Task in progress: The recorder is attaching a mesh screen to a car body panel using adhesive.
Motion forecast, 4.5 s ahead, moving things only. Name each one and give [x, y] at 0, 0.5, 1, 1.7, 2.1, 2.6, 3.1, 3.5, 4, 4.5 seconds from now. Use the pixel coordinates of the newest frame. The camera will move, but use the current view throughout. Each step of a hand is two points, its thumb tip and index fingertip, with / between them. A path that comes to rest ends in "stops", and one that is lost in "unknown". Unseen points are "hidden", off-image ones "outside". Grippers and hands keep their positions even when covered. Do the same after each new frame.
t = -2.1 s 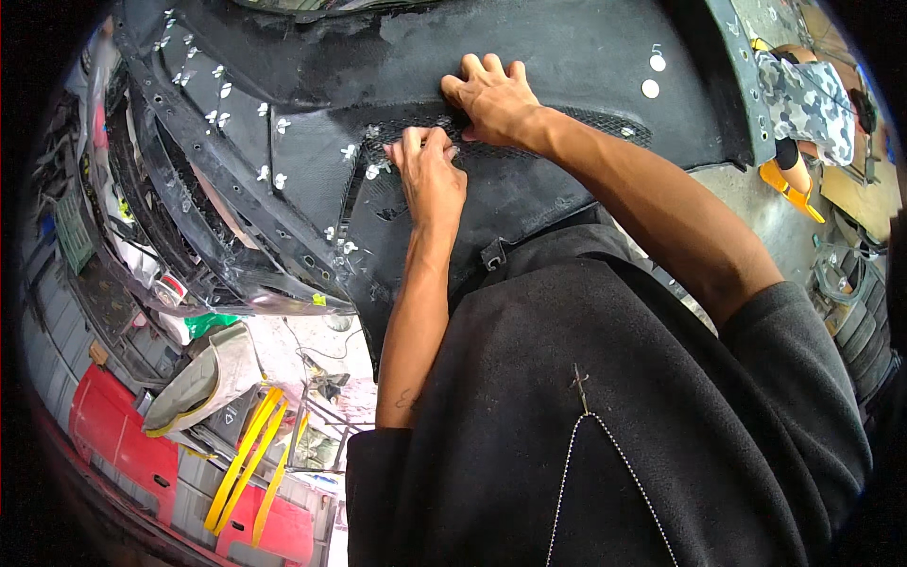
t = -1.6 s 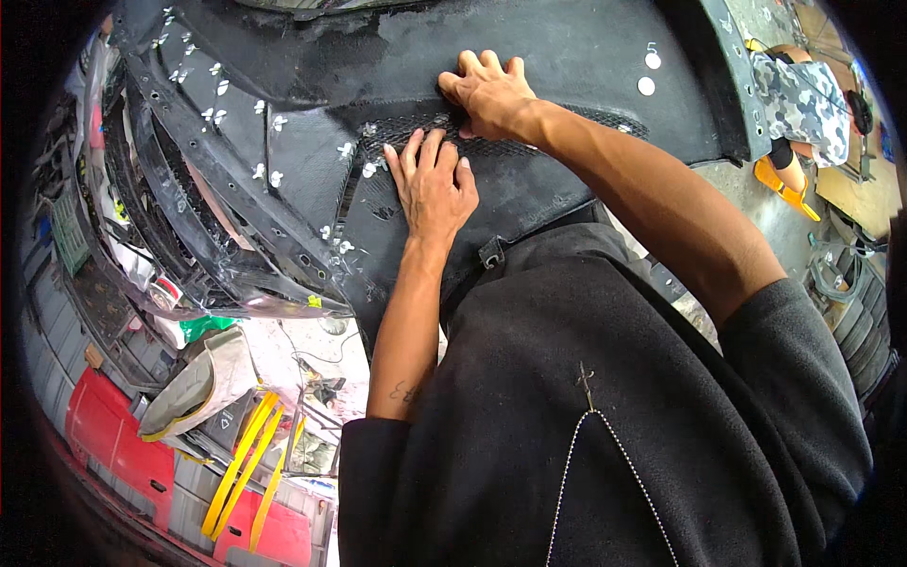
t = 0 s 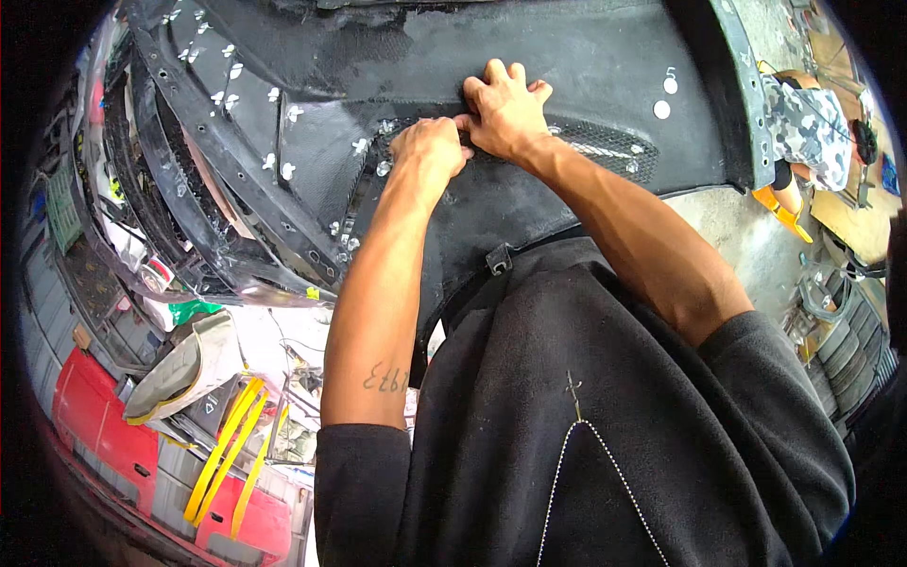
left hand: [472, 150]/[444, 137] [476, 157]/[454, 148] [534, 168]/[519, 136] [528, 148]/[499, 144] [526, 159]/[491, 145] [595, 144]/[529, 100] [614, 150]/[520, 107] [617, 156]/[524, 113] [615, 159]/[528, 113] [603, 164]/[528, 112]
right hand: [463, 122]/[471, 99] [565, 103]/[572, 85] [551, 134]/[557, 110] [597, 140]/[600, 120] [711, 227]/[714, 223] [636, 130]/[672, 60] [614, 112]/[593, 33] [626, 151]/[559, 61] [622, 144]/[559, 66] [615, 138]/[557, 68]

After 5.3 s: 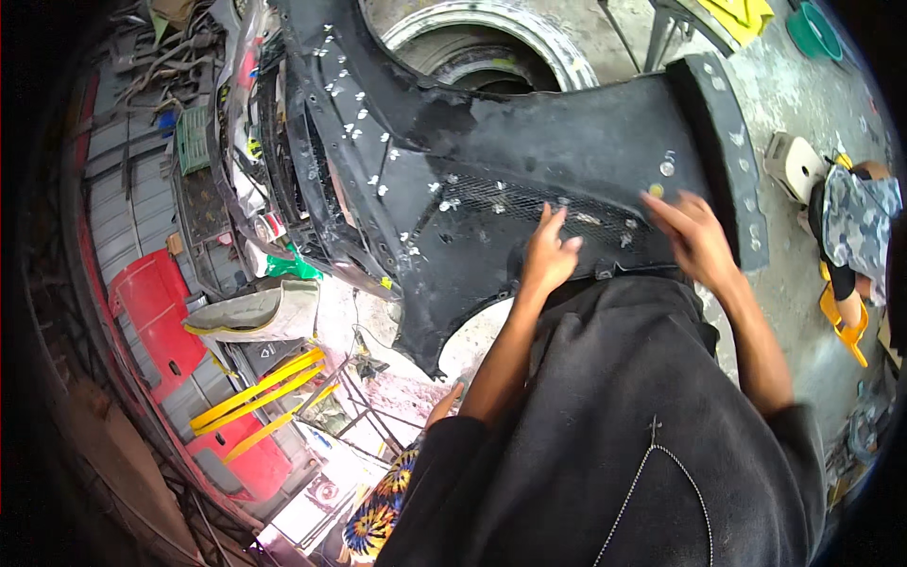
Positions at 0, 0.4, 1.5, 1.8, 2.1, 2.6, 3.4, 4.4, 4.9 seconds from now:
left hand: [585, 241]/[556, 201] [451, 229]/[439, 212] [613, 399]/[606, 402] [613, 342]/[616, 351] [641, 343]/[653, 345] [761, 275]/[760, 279] [806, 273]/[808, 278] [757, 214]/[768, 230] [841, 267]/[840, 266]
right hand: [667, 232]/[646, 197] [731, 398]/[739, 380] [853, 298]/[852, 294] [829, 315]/[825, 314] [860, 236]/[857, 236] unknown

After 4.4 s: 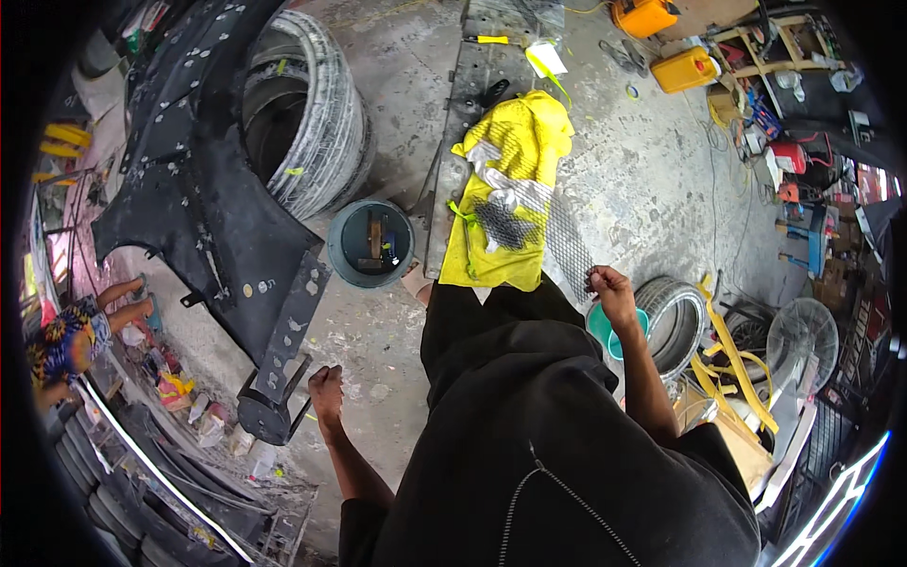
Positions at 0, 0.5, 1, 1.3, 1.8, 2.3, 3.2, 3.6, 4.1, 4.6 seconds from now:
narrow black mesh strip: hidden hidden hidden hidden hidden hidden [503, 23] outside [337, 393] [225, 418]
wide black mesh sheet: [561, 247] [505, 200] [492, 204] stops
left hand: [341, 368]/[341, 384] [416, 455]/[417, 453] [492, 498]/[494, 494] [535, 512]/[536, 509] [519, 469]/[519, 468] [532, 421]/[532, 421] [549, 405]/[545, 403] [536, 468]/[530, 466] [369, 470]/[370, 460] [211, 461]/[206, 450]
right hand: [592, 274]/[587, 271] [532, 234]/[527, 233] [564, 232]/[558, 229] [585, 230]/[585, 234] [567, 211]/[563, 213] [579, 224]/[578, 228] [511, 48]/[523, 44] [550, 10]/[548, 6] [366, 342]/[357, 342] [246, 383]/[242, 379]

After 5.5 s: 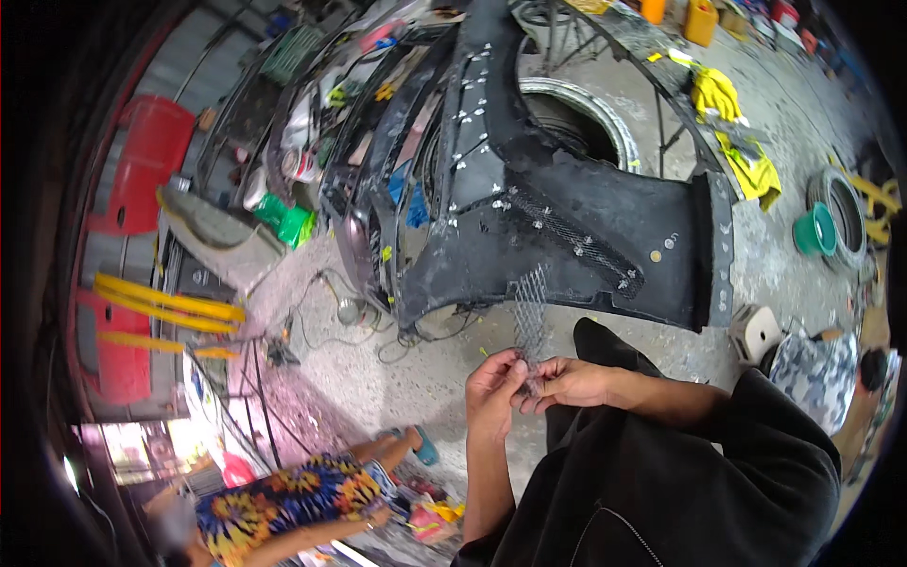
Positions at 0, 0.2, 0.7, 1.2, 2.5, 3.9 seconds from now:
narrow black mesh strip: [530, 320] [501, 293] [493, 229] [479, 223] stops
left hand: [519, 366]/[516, 347] [482, 321]/[478, 306] [455, 244]/[453, 242] [452, 253]/[443, 244] [469, 247]/[450, 237] [467, 251]/[445, 235]
right hand: [533, 386]/[521, 389] [547, 297]/[537, 297] [530, 215]/[528, 218] [518, 214]/[512, 205] [523, 215]/[519, 200] [514, 200]/[515, 196]

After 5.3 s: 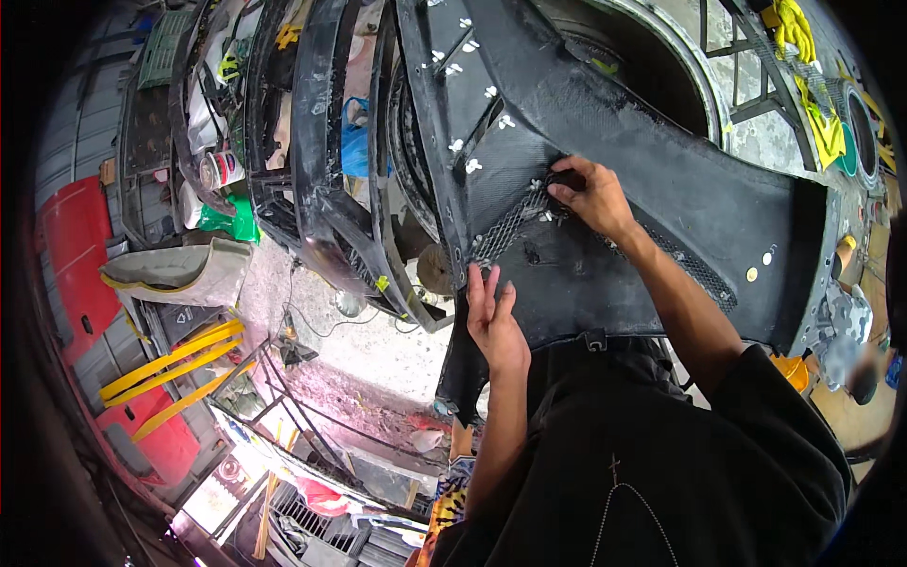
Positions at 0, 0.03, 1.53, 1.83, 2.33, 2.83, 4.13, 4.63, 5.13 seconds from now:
narrow black mesh strip: [510, 223] [512, 222] [517, 355] [519, 367] [505, 371] [507, 374] [516, 215] [514, 220] [506, 225]
left hand: [508, 286]/[476, 263] [509, 286]/[476, 262] [469, 398]/[467, 397] [476, 408]/[474, 407] [463, 416]/[464, 417] [470, 413]/[471, 412] [501, 269]/[471, 255] [508, 273]/[465, 258] [492, 285]/[464, 268]
right hand: [554, 187]/[560, 170] [553, 187]/[559, 169] [540, 192]/[527, 178] [538, 188]/[535, 179] [496, 241]/[483, 226] [486, 248]/[479, 234] [559, 198]/[557, 174] [565, 196]/[566, 179] [546, 211]/[542, 196]

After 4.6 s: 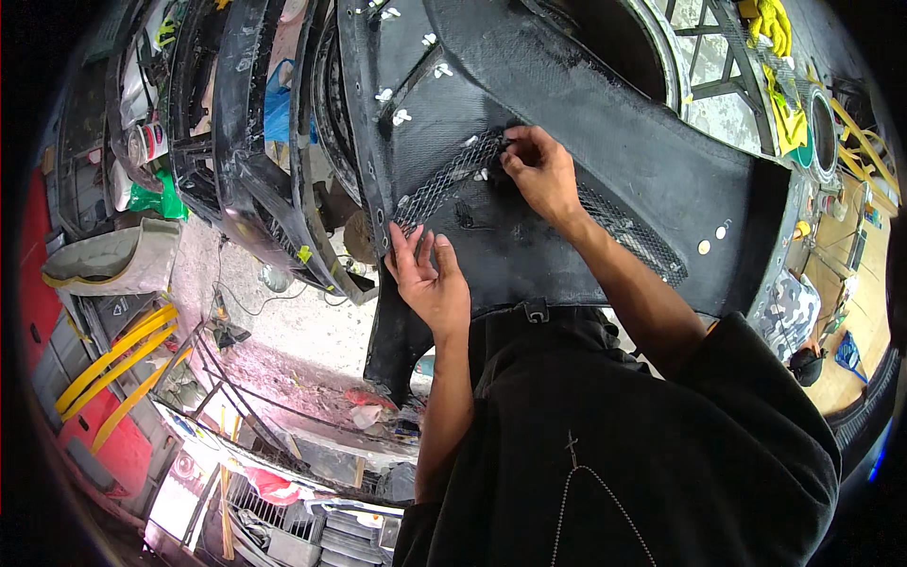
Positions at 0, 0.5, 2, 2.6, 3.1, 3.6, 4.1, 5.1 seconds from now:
left hand: [441, 237]/[393, 222] [422, 250]/[392, 233] [427, 237]/[402, 219] [418, 227]/[401, 208] [401, 255]/[399, 210] [429, 226]/[423, 193] [428, 221]/[428, 190] [443, 317]/[440, 303]
right hand: [506, 155]/[508, 136] [484, 170]/[480, 154] [495, 166]/[493, 148] [493, 164]/[491, 147] [497, 164]/[488, 147] [497, 164]/[479, 140] [487, 169]/[467, 145] [484, 169]/[468, 146]

